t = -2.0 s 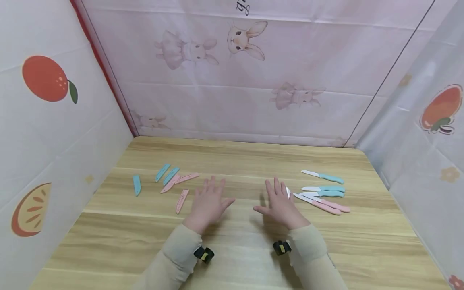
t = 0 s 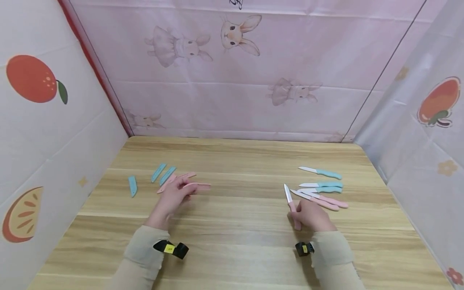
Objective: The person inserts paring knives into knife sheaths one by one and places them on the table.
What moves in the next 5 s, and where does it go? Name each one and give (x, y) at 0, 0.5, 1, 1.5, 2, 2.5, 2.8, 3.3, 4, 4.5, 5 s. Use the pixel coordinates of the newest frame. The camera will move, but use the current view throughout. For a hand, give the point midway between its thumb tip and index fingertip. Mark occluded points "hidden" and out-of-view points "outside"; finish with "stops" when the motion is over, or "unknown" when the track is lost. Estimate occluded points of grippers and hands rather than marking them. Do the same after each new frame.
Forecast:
pink knife sheath: (199, 186) (201, 183) (215, 186) (226, 190) (229, 191) stops
pink-handled paring knife: (292, 206) (289, 206) (300, 188) (279, 190) (272, 192) (270, 193) (269, 194) (268, 194) stops
left hand: (192, 185) (198, 179) (210, 182) (222, 187) (224, 189) stops
right hand: (290, 219) (287, 213) (290, 182) (291, 185) (283, 187) (280, 188) (279, 189) (277, 190) stops

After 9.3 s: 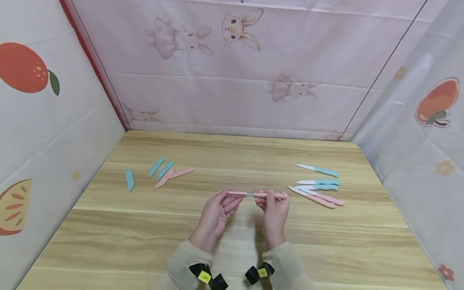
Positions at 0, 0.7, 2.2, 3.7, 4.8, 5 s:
pink knife sheath: (233, 193) (235, 194) (234, 190) (233, 168) stops
pink-handled paring knife: (257, 195) (256, 196) (253, 191) (249, 168) stops
left hand: (227, 189) (229, 190) (228, 187) (221, 173) (176, 170) (177, 172)
right hand: (268, 190) (268, 191) (270, 189) (262, 171) (276, 178) (289, 183)

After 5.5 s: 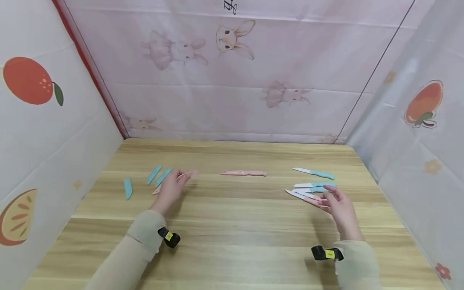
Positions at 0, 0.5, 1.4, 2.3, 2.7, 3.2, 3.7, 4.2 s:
pink knife sheath: (186, 175) (191, 187) (209, 198) (222, 201) (226, 201) stops
pink-handled paring knife: (310, 201) (310, 201) (305, 205) (288, 198) (270, 201) (265, 200) (262, 200) (260, 200)
left hand: (186, 176) (192, 187) (206, 195) (219, 197) (222, 198) stops
right hand: (320, 188) (311, 199) (309, 211) (296, 194) (279, 197) (275, 197) (270, 198) (267, 198)

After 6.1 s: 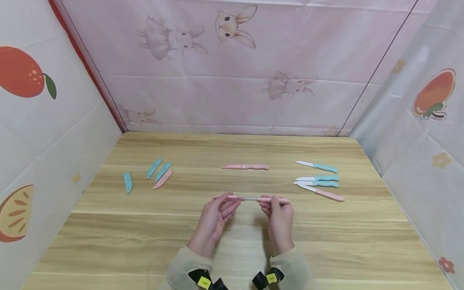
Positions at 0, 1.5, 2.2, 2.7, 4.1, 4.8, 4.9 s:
pink-handled paring knife: (260, 199) (258, 199) (257, 200) (257, 200) (255, 201) (251, 192) (251, 190)
left hand: (227, 193) (228, 193) (229, 194) (229, 195) (231, 196) (219, 188) (218, 187)
right hand: (266, 195) (265, 196) (264, 197) (263, 196) (262, 198) (270, 190) (273, 189)

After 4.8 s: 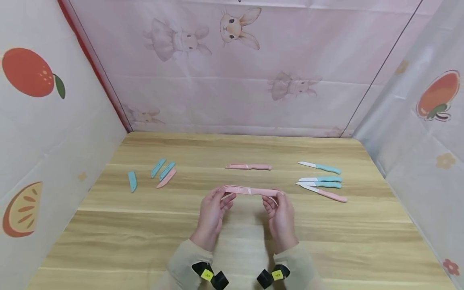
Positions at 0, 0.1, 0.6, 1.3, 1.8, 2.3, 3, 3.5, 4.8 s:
pink knife sheath: (236, 189) (236, 189) (235, 179) (238, 178) (235, 175) stops
pink-handled paring knife: (254, 191) (255, 190) (254, 180) (255, 179) (251, 175) stops
pink knife sheath: (167, 178) (167, 178) (167, 178) (167, 178) (167, 178) (167, 178) (169, 178) (168, 172) (202, 186)
left hand: (223, 187) (222, 186) (221, 183) (225, 182) (225, 182) (221, 179) (162, 181) (165, 180) (190, 182)
right hand: (273, 190) (276, 189) (275, 186) (266, 182) (260, 178) (263, 178) (293, 176) (328, 179) (329, 189)

